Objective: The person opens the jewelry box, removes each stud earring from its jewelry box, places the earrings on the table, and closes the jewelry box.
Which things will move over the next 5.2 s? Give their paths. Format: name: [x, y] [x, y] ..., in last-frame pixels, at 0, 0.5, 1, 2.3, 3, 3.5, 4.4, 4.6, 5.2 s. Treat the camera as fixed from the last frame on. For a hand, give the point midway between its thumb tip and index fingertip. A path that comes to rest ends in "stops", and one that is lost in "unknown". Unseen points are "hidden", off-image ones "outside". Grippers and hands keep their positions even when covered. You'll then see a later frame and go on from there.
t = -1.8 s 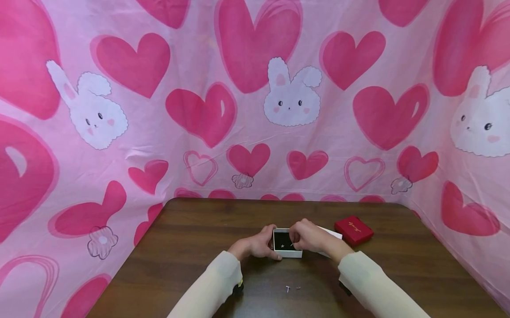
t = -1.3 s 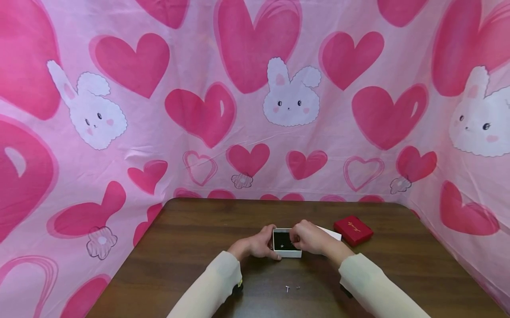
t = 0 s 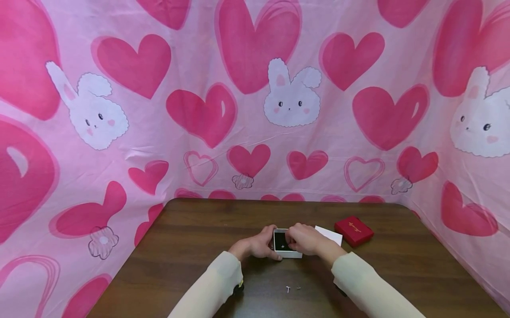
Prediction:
right hand: [290, 249] [289, 249] [290, 247] [291, 268] [292, 283] [294, 274] [297, 258] [295, 257] [290, 246]

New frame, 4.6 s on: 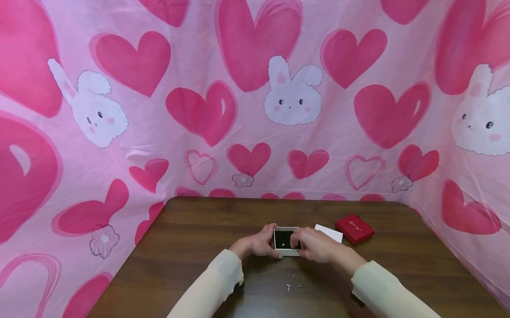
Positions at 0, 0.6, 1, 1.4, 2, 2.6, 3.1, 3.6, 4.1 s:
right hand: [295, 255] [290, 245] [286, 245] stops

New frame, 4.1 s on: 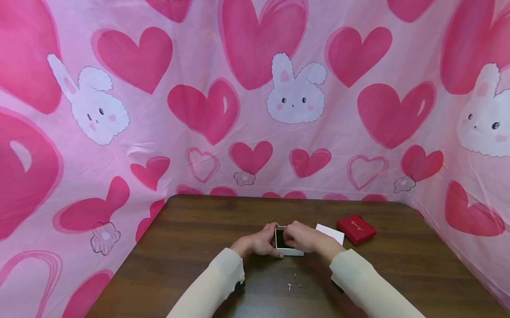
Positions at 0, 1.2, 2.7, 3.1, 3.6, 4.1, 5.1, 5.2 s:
right hand: [287, 247] [295, 247] [298, 255] [294, 260] [292, 268] [288, 276] [288, 274] [289, 272]

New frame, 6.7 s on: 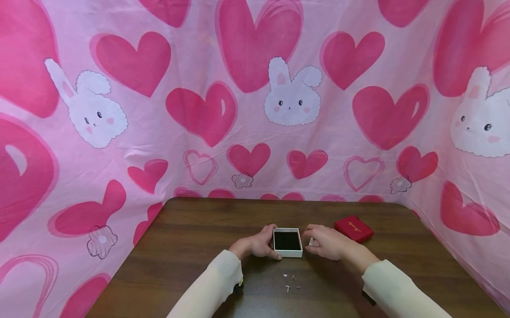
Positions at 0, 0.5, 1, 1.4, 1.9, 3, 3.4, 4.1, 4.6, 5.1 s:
white jewelry box lid: [316, 242] [316, 242] [323, 243] [323, 243] [319, 242] [311, 242] [307, 244] [308, 243] [303, 241] [302, 241]
right hand: [305, 249] [315, 247] [319, 245] [318, 244] [316, 242] [305, 242] [301, 244] [298, 242] [296, 241] [294, 241]

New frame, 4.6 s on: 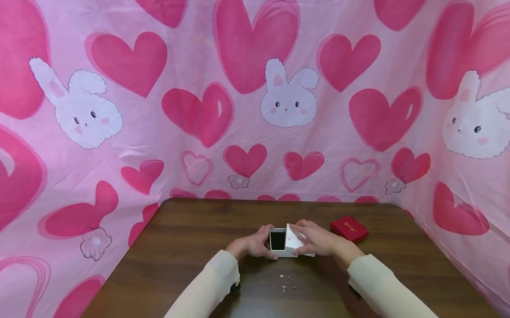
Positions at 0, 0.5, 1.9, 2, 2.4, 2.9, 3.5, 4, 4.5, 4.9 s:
white jewelry box lid: [300, 240] [298, 239] [292, 239] [292, 240] [287, 240] [283, 241] stops
right hand: [292, 242] [290, 241] [286, 242] [284, 243] [279, 243] [275, 243] [275, 246] [275, 247] [278, 247] [283, 245]

